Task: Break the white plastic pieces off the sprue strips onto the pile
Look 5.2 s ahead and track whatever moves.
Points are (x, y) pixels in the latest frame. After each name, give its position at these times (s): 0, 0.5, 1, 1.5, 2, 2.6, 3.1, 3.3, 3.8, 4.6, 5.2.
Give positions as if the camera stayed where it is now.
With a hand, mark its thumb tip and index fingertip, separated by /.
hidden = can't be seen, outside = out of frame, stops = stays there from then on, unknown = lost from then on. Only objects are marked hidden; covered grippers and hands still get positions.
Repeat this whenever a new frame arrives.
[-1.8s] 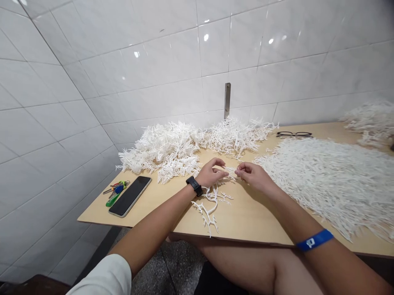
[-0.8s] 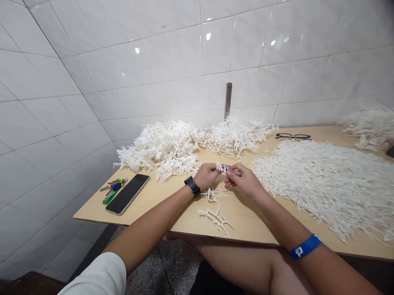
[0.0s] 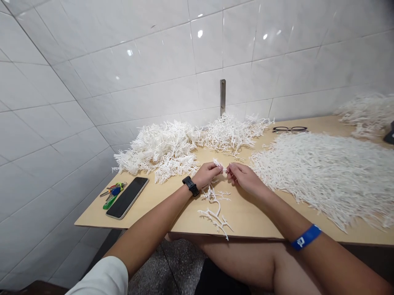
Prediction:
white plastic branched sprue strip: (214, 199) (213, 199) (215, 199) (212, 196) (214, 200) (211, 204) (211, 202) (209, 202) (206, 206) (201, 204) (199, 204)
left hand: (225, 167)/(220, 174) (224, 167)/(219, 174) (224, 167)/(219, 175) (221, 163)/(216, 173) (225, 167)/(218, 176) (227, 170)/(222, 179) (221, 165)/(216, 175) (222, 165)/(218, 175) (229, 183)/(223, 187) (226, 177)/(221, 185) (220, 172)/(217, 180)
right hand: (228, 165)/(229, 176) (223, 173)/(230, 183) (222, 170)/(232, 181) (228, 172)/(237, 182) (224, 173)/(233, 181) (228, 170)/(229, 174) (224, 176)/(234, 184) (238, 171)/(234, 172) (220, 176)/(227, 185) (239, 161)/(240, 165) (223, 170)/(226, 181)

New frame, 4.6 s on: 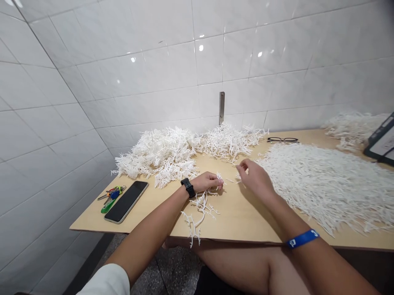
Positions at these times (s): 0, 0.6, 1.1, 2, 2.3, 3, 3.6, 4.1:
white plastic branched sprue strip: (201, 209) (199, 209) (201, 210) (199, 204) (200, 203) (210, 194) (229, 175) (236, 172)
left hand: (225, 183)/(220, 191) (220, 178)/(216, 186) (225, 179)/(219, 188) (221, 171)/(222, 179) (220, 168)/(223, 171) (206, 157)/(212, 154) (220, 173)/(219, 156) (218, 172)/(215, 159)
right hand: (237, 168)/(238, 172) (223, 176)/(225, 186) (230, 172)/(230, 178) (246, 171)/(239, 165) (238, 171)/(231, 164) (212, 184)/(212, 176) (222, 172)/(223, 176) (231, 173)/(235, 177)

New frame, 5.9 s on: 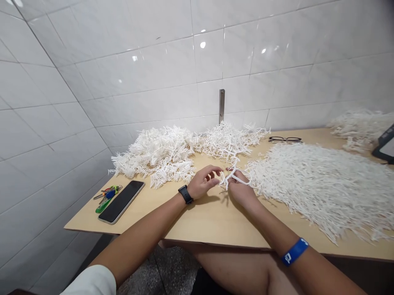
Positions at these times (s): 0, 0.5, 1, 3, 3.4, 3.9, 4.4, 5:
white plastic branched sprue strip: (233, 174) (223, 182) (255, 121) hidden hidden hidden hidden hidden
right hand: (229, 178)/(225, 172) (234, 175)/(227, 167) (273, 112)/(268, 111) (210, 170)/(209, 166) (234, 166)/(234, 164) (222, 172)/(224, 169) (215, 166)/(212, 166) (226, 172)/(221, 166)

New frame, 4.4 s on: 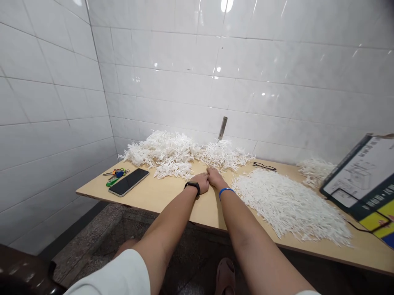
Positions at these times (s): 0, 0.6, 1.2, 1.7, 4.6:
left hand: (209, 180)/(211, 174) (210, 181)/(211, 176) (212, 187)/(209, 178) (208, 194)/(207, 185) (188, 243)/(191, 241)
right hand: (208, 173)/(206, 172) (217, 178)/(214, 173) (228, 174)/(230, 166) (208, 191)/(204, 184) (190, 261)/(186, 262)

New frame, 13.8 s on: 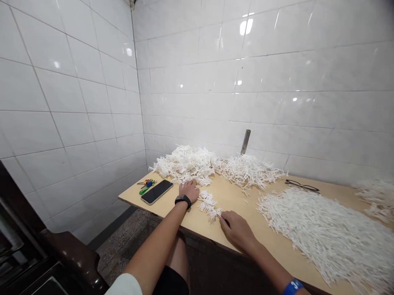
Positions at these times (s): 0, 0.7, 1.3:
white plastic sprue strip with dense pieces: (210, 206) (221, 207) (224, 212)
left hand: (197, 188)/(197, 185) (189, 181)/(193, 178) (230, 201)/(232, 197)
right hand: (221, 217)/(223, 225) (242, 212)/(244, 223) (234, 221)/(237, 233)

